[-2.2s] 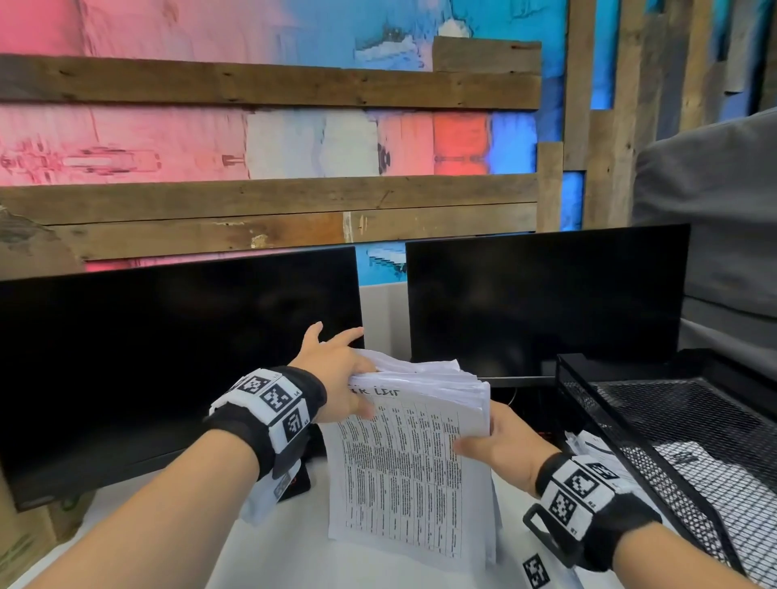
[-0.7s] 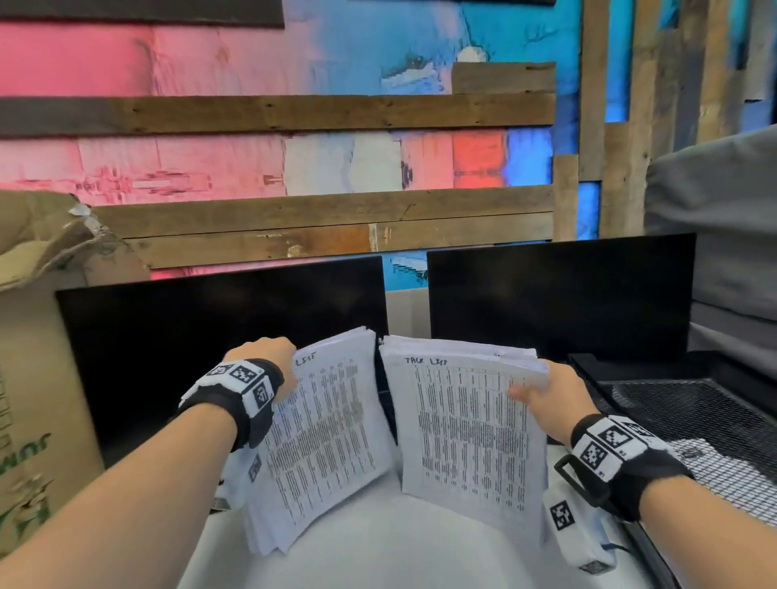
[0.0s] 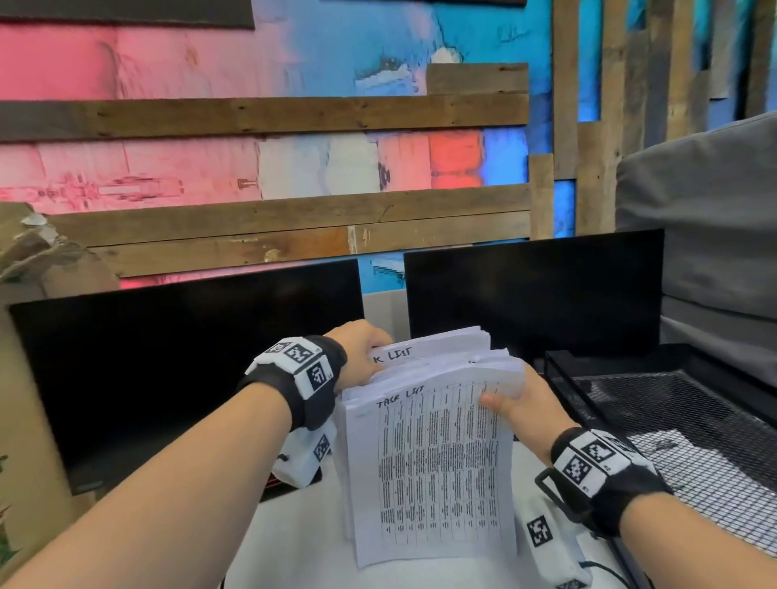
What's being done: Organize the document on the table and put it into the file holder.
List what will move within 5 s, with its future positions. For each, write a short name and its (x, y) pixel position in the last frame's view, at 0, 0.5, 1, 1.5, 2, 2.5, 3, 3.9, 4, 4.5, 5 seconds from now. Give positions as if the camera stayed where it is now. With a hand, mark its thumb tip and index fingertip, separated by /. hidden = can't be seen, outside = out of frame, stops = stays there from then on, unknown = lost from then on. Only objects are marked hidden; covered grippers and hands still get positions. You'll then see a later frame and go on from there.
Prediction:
thick stack of task list papers: (433, 461) (430, 449) (437, 449) (435, 446) (438, 448) (438, 447) (438, 447) (440, 451) (440, 451) (436, 451) (428, 452)
stapled task list sheets with logos: hidden hidden hidden hidden hidden hidden hidden (432, 336) (433, 338) (405, 332) (355, 344)
left hand: (396, 369)/(395, 369) (335, 351)/(340, 374) (391, 404)/(369, 365) (396, 406)/(368, 375) (398, 372)/(383, 323) (414, 368)/(412, 345) (405, 348)/(405, 354) (379, 325)/(385, 332) (395, 329)/(390, 334) (361, 326)/(363, 323) (308, 335)/(315, 333)
right hand: (479, 398)/(483, 367) (477, 386)/(478, 364) (475, 400)/(491, 366) (474, 408)/(484, 364) (481, 407)/(481, 374) (482, 405)/(484, 371) (481, 404)/(478, 374) (480, 402)/(474, 379) (480, 403)/(473, 380) (478, 402)/(472, 380) (474, 401)/(467, 378)

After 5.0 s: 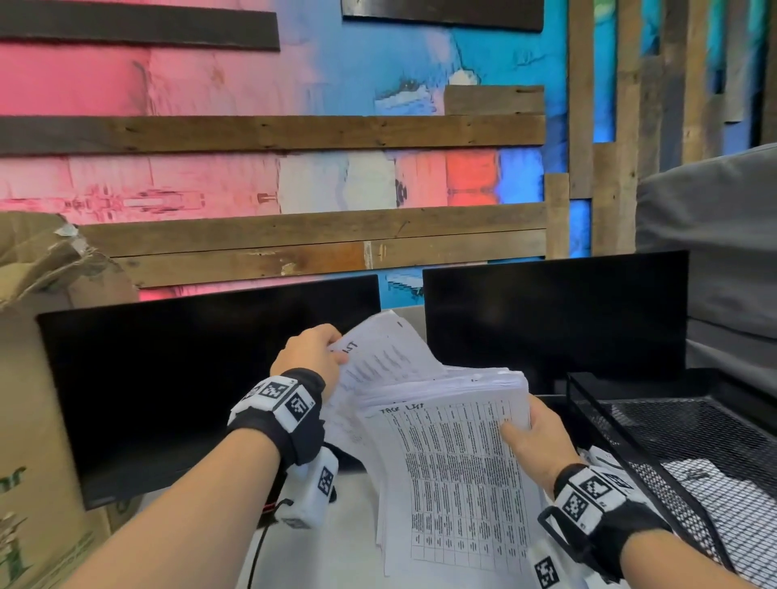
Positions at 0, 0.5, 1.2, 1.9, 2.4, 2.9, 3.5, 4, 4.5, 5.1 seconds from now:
thick stack of task list papers: (452, 476) (456, 470) (473, 468) (522, 479) (536, 484) (535, 487) (470, 474) (467, 444) (468, 458) (467, 453)
stapled task list sheets with logos: (379, 362) (317, 394) (301, 435) (443, 476) (469, 495) (468, 498) (466, 485) (462, 456) stops
left hand: (331, 352)/(338, 349) (238, 367)/(261, 354) (227, 372)/(246, 364) (415, 380)/(421, 367) (474, 402)/(456, 390) (472, 401)/(452, 383) (412, 388)/(380, 377) (419, 368)/(402, 357) (418, 404)/(402, 392) (430, 412)/(402, 393)
right hand: (499, 424)/(492, 399) (505, 420)/(504, 401) (527, 424)/(532, 404) (519, 426)/(517, 404) (510, 427)/(509, 405) (500, 424)/(505, 401) (517, 419)/(514, 401) (508, 396)/(521, 368) (516, 400)/(519, 380) (505, 428)/(512, 398)

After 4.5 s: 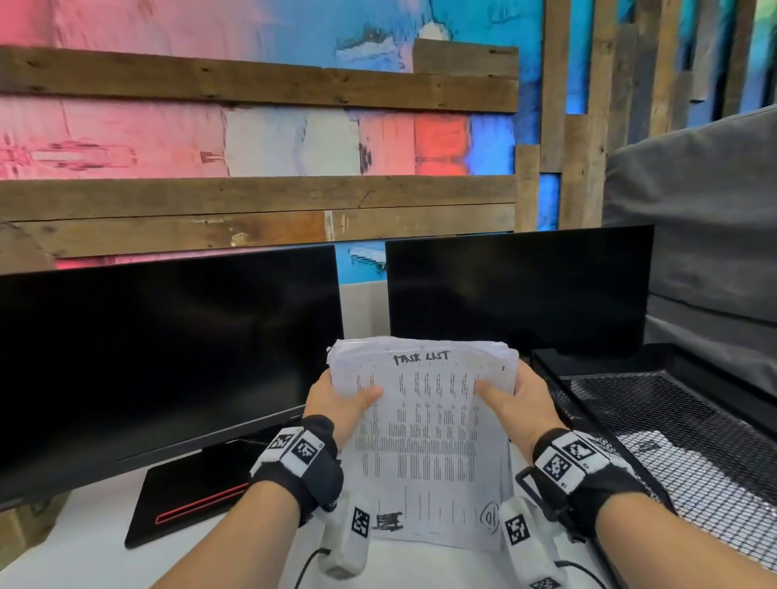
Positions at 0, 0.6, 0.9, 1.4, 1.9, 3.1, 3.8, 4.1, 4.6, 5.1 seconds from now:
thick stack of task list papers: (427, 442) (426, 437) (429, 437) (436, 437) (438, 437) (440, 453) (433, 484) (425, 481) (430, 450) (432, 450)
stapled task list sheets with logos: (427, 446) (426, 440) (429, 442) (434, 437) (436, 437) (289, 405) (216, 421) (371, 371) (407, 342) (412, 338)
left hand: (376, 386)/(359, 373) (387, 395)/(359, 375) (399, 399)/(361, 370) (393, 341)/(391, 339) (378, 346)/(368, 349) (172, 343)/(173, 352) (132, 351)/(140, 361) (324, 369)/(312, 374) (331, 380)/(348, 387) (374, 433)/(357, 377)
right hand: (478, 380)/(482, 359) (467, 409)/(475, 378) (468, 419)/(477, 383) (472, 401)/(477, 378) (471, 399)/(473, 379) (482, 414)/(483, 391) (488, 443)/(485, 420) (476, 438)/(472, 416) (478, 406)/(480, 380) (475, 402)/(484, 384)

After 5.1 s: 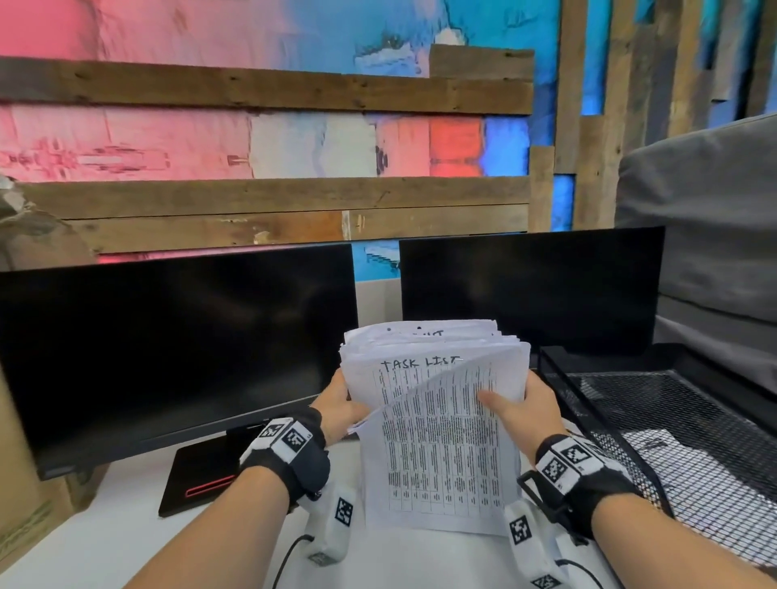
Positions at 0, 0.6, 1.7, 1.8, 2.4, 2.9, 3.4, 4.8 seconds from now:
thick stack of task list papers: (439, 435) (438, 430) (437, 420) (438, 419) (436, 424) (456, 366) (706, 360) (698, 445)
left hand: (386, 417)/(371, 367) (395, 390)/(379, 363) (402, 395)/(370, 367) (402, 394)/(372, 367) (384, 427)/(365, 408) (411, 349)/(392, 343) (655, 350)/(618, 341) (606, 400)/(605, 400)
right hand: (481, 392)/(490, 375) (477, 387)/(485, 363) (479, 406)/(486, 372) (479, 408)/(486, 372) (485, 442)/(486, 413) (534, 373)/(535, 373) outside outside

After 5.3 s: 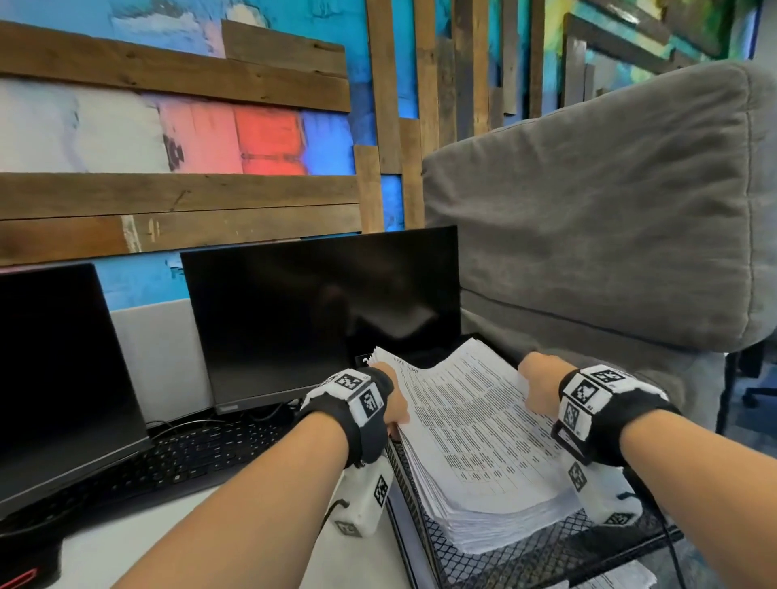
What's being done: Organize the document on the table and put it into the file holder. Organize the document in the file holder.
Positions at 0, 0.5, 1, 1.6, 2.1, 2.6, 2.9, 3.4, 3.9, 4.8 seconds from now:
loose pile of H.R. papers: (613, 578) (613, 578) (613, 578) (613, 578) outside outside outside outside outside outside
left hand: (403, 413)/(387, 407) (415, 424)/(390, 409) (414, 468)/(392, 488) outside/(427, 580) outside outside/(425, 563) outside/(464, 553) outside/(457, 561) outside/(451, 585) outside/(444, 576)
right hand: (528, 396)/(526, 381) (532, 408)/(539, 405) (576, 481)/(568, 478) (604, 583)/(586, 577) outside outside outside/(561, 586) outside/(566, 564) outside outside/(555, 565)

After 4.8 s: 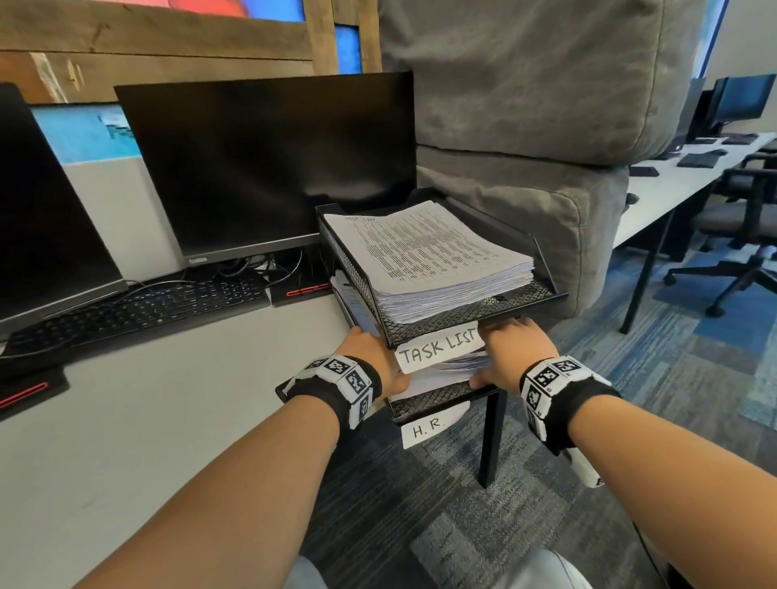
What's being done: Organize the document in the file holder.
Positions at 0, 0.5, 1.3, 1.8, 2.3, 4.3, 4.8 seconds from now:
left hand: (409, 366)/(393, 354) (415, 406)/(403, 345) (413, 383)/(395, 375) (391, 388)/(388, 379) (400, 366)/(386, 362) (375, 374)/(370, 375) unknown
right hand: (469, 374)/(477, 341) (489, 356)/(488, 354) (487, 357)/(490, 352) (470, 373)/(482, 349) (462, 361)/(473, 340) unknown

